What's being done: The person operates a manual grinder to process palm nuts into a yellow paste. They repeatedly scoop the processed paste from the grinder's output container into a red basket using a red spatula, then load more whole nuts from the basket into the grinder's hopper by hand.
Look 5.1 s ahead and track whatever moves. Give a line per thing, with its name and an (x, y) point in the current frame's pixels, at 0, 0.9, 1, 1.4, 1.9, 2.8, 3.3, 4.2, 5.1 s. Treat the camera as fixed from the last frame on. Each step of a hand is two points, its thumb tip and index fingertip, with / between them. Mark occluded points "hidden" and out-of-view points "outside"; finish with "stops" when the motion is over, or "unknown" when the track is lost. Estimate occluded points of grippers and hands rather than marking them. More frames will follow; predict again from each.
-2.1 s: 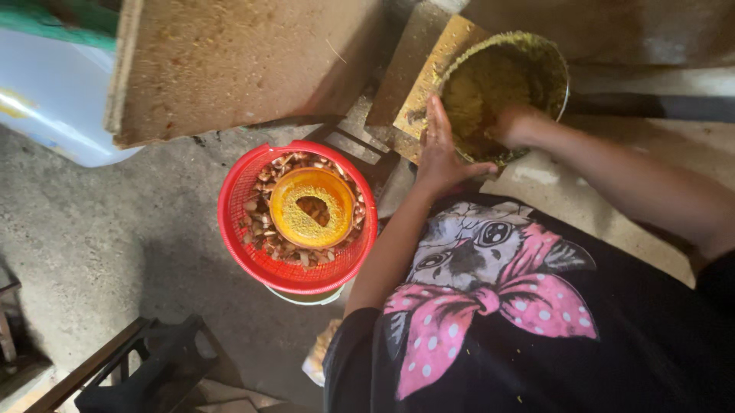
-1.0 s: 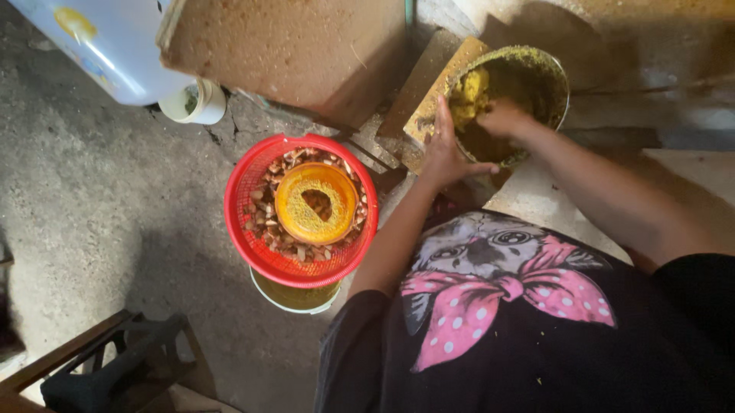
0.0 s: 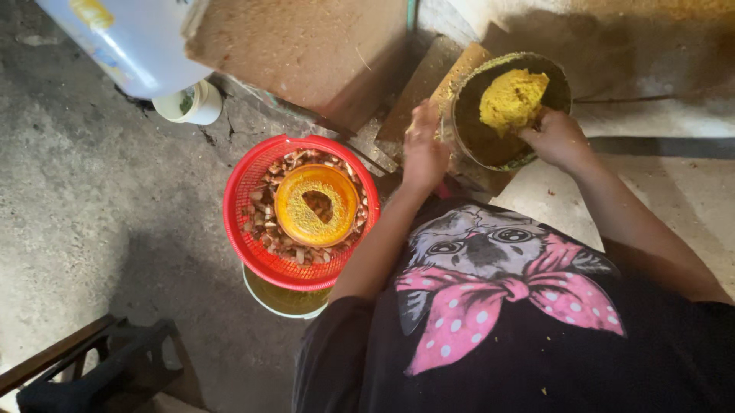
red plastic spatula: (526, 112) (562, 73) (560, 70) (480, 105) (291, 236) (532, 137) (568, 67) (611, 61) (612, 95)
left hand: (439, 142)/(432, 102) (336, 239)/(317, 232) (335, 247)/(315, 242) (333, 241)/(316, 236) (272, 277)/(259, 267) (355, 188)/(330, 172) (535, 151)/(486, 87) (545, 153)/(500, 75) (544, 149)/(497, 68)
right hand: (518, 131)/(524, 116) (547, 94)/(570, 86) (544, 92)/(563, 86) (464, 124)/(473, 109) (311, 244)/(299, 223) (532, 168)/(530, 136) (586, 103)/(580, 84) (570, 93)/(573, 92) (547, 130)/(547, 122)

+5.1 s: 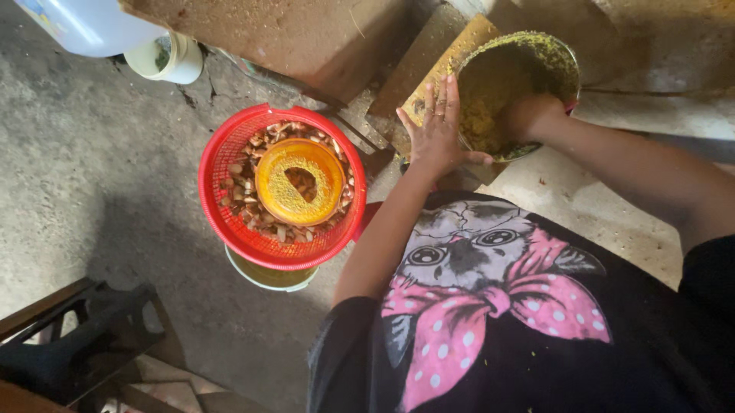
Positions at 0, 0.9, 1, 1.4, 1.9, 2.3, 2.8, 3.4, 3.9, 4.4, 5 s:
red plastic spatula: (568, 107) hidden hidden hidden hidden (531, 83) (565, 88) (364, 143) (227, 234) (340, 160) (563, 69)
left hand: (490, 165)/(449, 75) (488, 169)/(449, 79) (488, 169)/(448, 79) (489, 170)/(449, 81) (490, 173)/(450, 83) (482, 155)/(422, 81) (463, 138)/(439, 111) (325, 160)/(344, 141) (193, 260)/(230, 235) (223, 245)/(215, 247) (266, 193)/(230, 210)
right hand: (502, 137)/(504, 126) (503, 96)/(503, 96) (505, 95)/(506, 94) (488, 105)/(489, 103) (486, 120)/(477, 115) (530, 102)/(532, 103) (562, 105)/(575, 105) (378, 161)/(376, 154) (264, 238)/(225, 219) (362, 177)/(358, 172) (573, 109)/(571, 85)

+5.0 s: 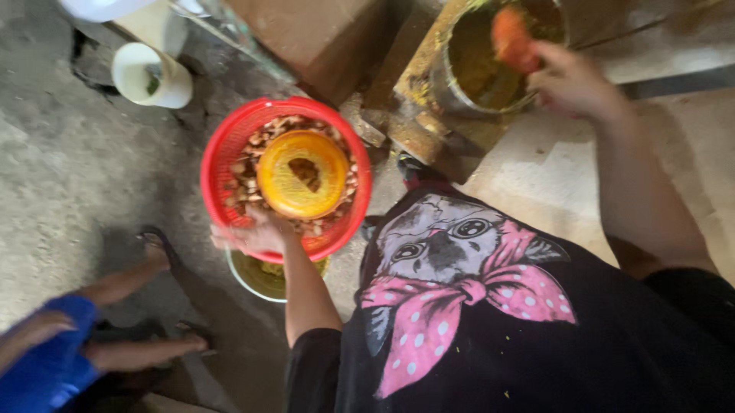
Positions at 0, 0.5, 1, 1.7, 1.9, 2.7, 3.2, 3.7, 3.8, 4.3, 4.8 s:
red plastic spatula: (517, 46) (482, 86) (471, 96) (493, 97) (491, 91) (504, 68) (515, 47) (568, 34) (570, 43) (578, 66) (571, 44)
left hand: (250, 207)/(215, 229) (438, 110)/(387, 46) (462, 113)/(441, 32) (464, 114)/(442, 32) (464, 116)/(441, 35) (461, 111)/(435, 32) (455, 105)/(397, 56) (415, 121)/(396, 106) (392, 132)/(381, 119) (341, 140)/(352, 127) (415, 110)/(417, 89)
right hand: (532, 82)/(527, 60) (496, 94)/(498, 90) (482, 104)/(475, 105) (479, 74)/(489, 79) (477, 69)/(482, 74) (458, 115)/(457, 116) (514, 70)/(510, 73) (547, 30)/(550, 38) (545, 23)/(551, 33) (548, 29)/(564, 37) (547, 52)/(554, 64)

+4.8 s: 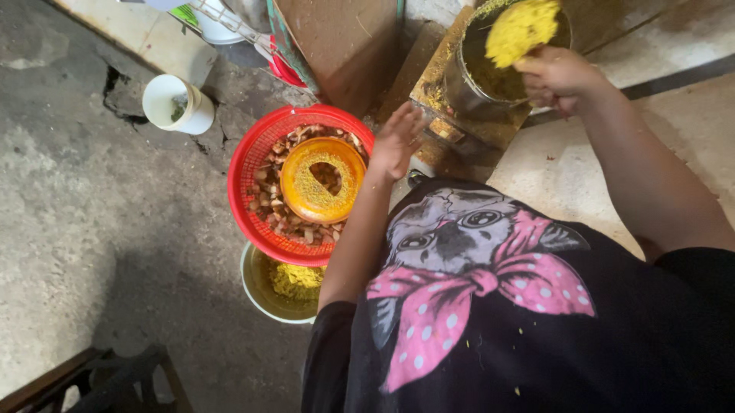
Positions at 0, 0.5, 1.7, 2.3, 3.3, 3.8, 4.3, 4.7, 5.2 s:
red plastic spatula: (537, 55) (375, 112) (485, 78) hidden hidden hidden hidden hidden hidden
left hand: (405, 120)/(409, 103) (323, 148)/(332, 137) (294, 165)/(306, 151) (495, 127)/(454, 71) (495, 126)/(450, 69) (495, 123)/(451, 66) (497, 121)/(449, 65) (496, 126)/(447, 71) (489, 125)/(445, 70)
right hand: (517, 63)/(525, 73) (374, 133)/(377, 134) (475, 48)/(475, 55) (516, 70)/(518, 65) (501, 113)/(506, 116) (522, 95)/(522, 94) (500, 130)/(496, 132) (473, 133)/(469, 137) (454, 85)/(448, 89)

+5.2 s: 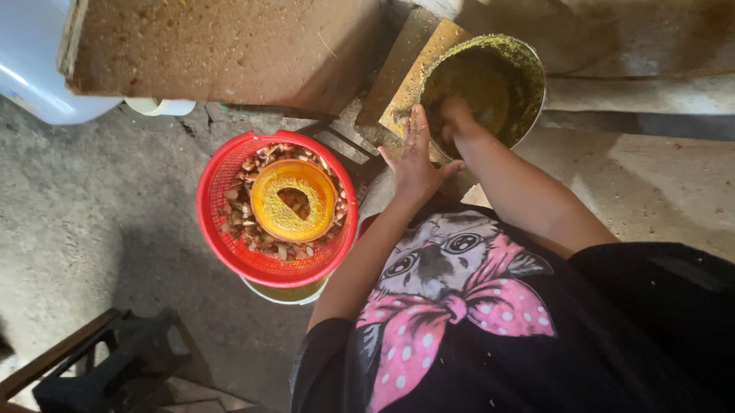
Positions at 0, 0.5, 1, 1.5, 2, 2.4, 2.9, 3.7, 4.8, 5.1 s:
red plastic spatula: hidden (473, 87) (495, 133) (273, 254) (285, 225) (560, 106) (552, 83) (543, 57) (490, 97) (478, 105)
left hand: (465, 168)/(419, 107) (456, 160)/(404, 110) (349, 182)/(336, 164) (218, 287)/(239, 258) (236, 315)/(249, 295) (230, 241)/(237, 225) (492, 167)/(472, 86) (484, 155)/(441, 75) (484, 162)/(444, 80) (481, 162)/(441, 80)
right hand: (437, 91)/(431, 94) (483, 73)/(473, 93) (500, 113)/(491, 127) (294, 267)/(270, 244) (310, 245)/(304, 236) (553, 127)/(560, 96) (514, 81)/(517, 73) (513, 90)/(520, 88) (459, 102)/(457, 105) (476, 79)/(478, 88)

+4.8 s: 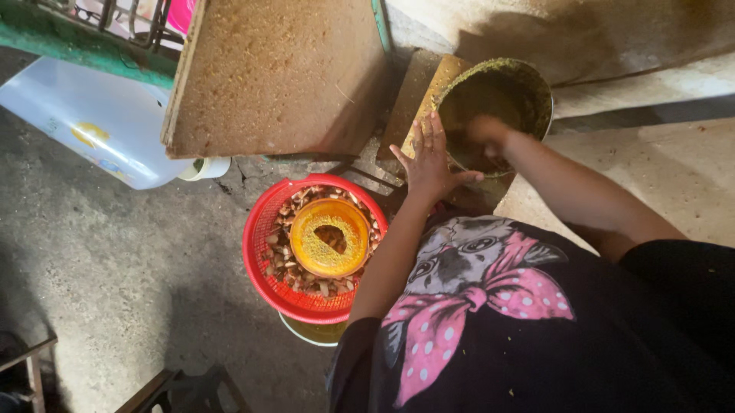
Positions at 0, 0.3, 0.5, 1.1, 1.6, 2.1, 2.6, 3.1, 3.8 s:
red plastic spatula: (484, 122) (474, 131) (479, 136) (478, 133) (478, 130) (525, 136) (353, 293) (308, 305) (572, 154)
left hand: (481, 181)/(432, 112) (478, 181)/(429, 112) (479, 182)/(430, 112) (476, 185)/(431, 114) (437, 191)/(367, 148) (375, 250)/(320, 246) (303, 304)/(311, 287) (287, 341)/(296, 323) (407, 216)/(387, 186)
right hand: (456, 131)/(455, 134) (469, 108)/(472, 116) (473, 108)/(474, 114) (443, 138)/(445, 132) (486, 148)/(478, 135) (522, 156)/(518, 150) (368, 309)/(353, 285) (335, 313)/(311, 290) (564, 165)/(566, 151)

